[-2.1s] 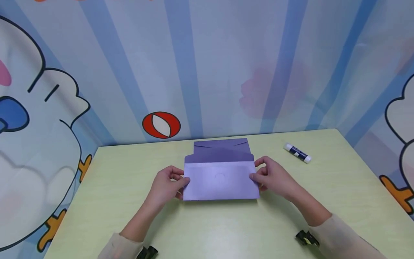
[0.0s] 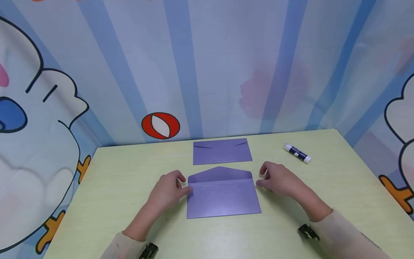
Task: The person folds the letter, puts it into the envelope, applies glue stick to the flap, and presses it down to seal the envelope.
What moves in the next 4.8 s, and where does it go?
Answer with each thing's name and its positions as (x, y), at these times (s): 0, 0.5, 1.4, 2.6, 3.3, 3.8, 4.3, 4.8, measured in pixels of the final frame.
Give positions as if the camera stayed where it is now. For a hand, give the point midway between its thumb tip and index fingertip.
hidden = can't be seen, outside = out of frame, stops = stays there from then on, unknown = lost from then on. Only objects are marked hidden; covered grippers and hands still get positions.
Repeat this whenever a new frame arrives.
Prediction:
navy and white glue stick: (298, 153) (297, 152) (294, 151) (259, 148) (227, 163) (218, 164) (214, 162) (214, 164)
translucent glue stick cap: (287, 147) (287, 147) (287, 147) (254, 139) (230, 150) (229, 157) (226, 157) (226, 161)
left hand: (189, 182) (190, 165) (201, 157) (204, 155) (219, 161) (219, 165) (213, 162) (214, 164)
right hand: (255, 176) (274, 153) (287, 151) (252, 147) (225, 159) (219, 162) (224, 153) (223, 157)

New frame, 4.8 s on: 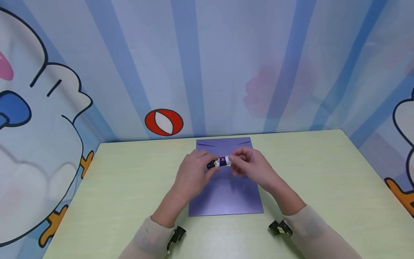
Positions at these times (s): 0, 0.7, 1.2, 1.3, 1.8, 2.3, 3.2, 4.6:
navy and white glue stick: (218, 163) (217, 161) (217, 162) (217, 162) (217, 162) (217, 163) (212, 159) (210, 152)
translucent glue stick cap: (230, 160) (230, 160) (229, 161) (229, 162) (230, 162) (229, 162) (241, 155) (294, 150)
left hand: (217, 162) (216, 162) (216, 162) (216, 162) (215, 162) (216, 162) (212, 158) (210, 152)
right hand: (227, 156) (226, 157) (227, 158) (227, 159) (227, 158) (227, 159) (236, 153) (286, 147)

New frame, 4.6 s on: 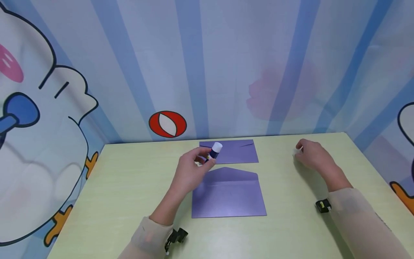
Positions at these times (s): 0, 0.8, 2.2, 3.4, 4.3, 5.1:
right hand: (289, 149) (270, 143) (220, 158) stops

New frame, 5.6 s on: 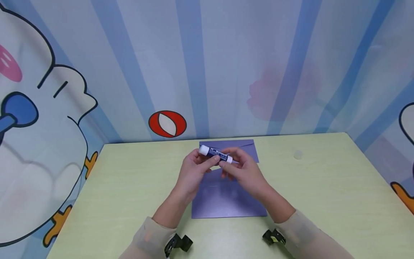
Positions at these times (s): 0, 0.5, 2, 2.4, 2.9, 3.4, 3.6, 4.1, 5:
navy and white glue stick: (216, 155) (224, 150) (250, 165) (248, 172) (246, 178) (237, 183) (236, 183) (232, 183) (215, 185)
left hand: (215, 152) (215, 152) (211, 184) (212, 188) stops
right hand: (219, 155) (227, 149) (248, 162) (246, 169) (241, 176) (234, 180) (232, 181) (228, 181) (213, 180)

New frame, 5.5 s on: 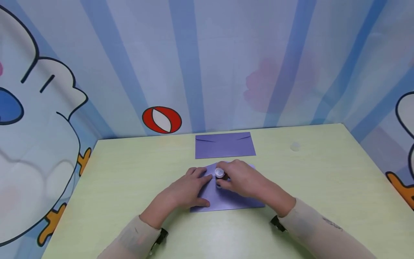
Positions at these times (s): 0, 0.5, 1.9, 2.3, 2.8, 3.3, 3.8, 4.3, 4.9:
navy and white glue stick: (219, 178) (234, 177) (213, 179) (219, 178) (235, 177) (236, 178) (217, 180) (215, 180) (234, 177)
right hand: (216, 176) (230, 175) (209, 176) (216, 176) (232, 176) (232, 176) (214, 177) (212, 175) (230, 175)

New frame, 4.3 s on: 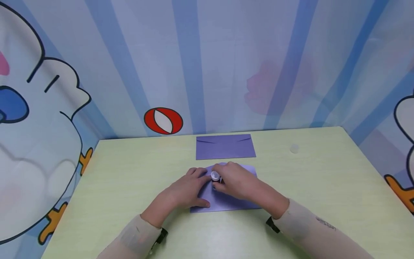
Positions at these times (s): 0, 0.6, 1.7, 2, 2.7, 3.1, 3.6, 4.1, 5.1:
navy and white glue stick: (215, 181) (235, 178) (248, 148) (245, 140) (225, 136) (221, 139) (215, 137) stops
left hand: (211, 186) (211, 186) (211, 185) (212, 170) (222, 136) (219, 136) (213, 133) stops
right hand: (213, 175) (231, 175) (246, 145) (246, 139) (228, 139) (224, 141) stops

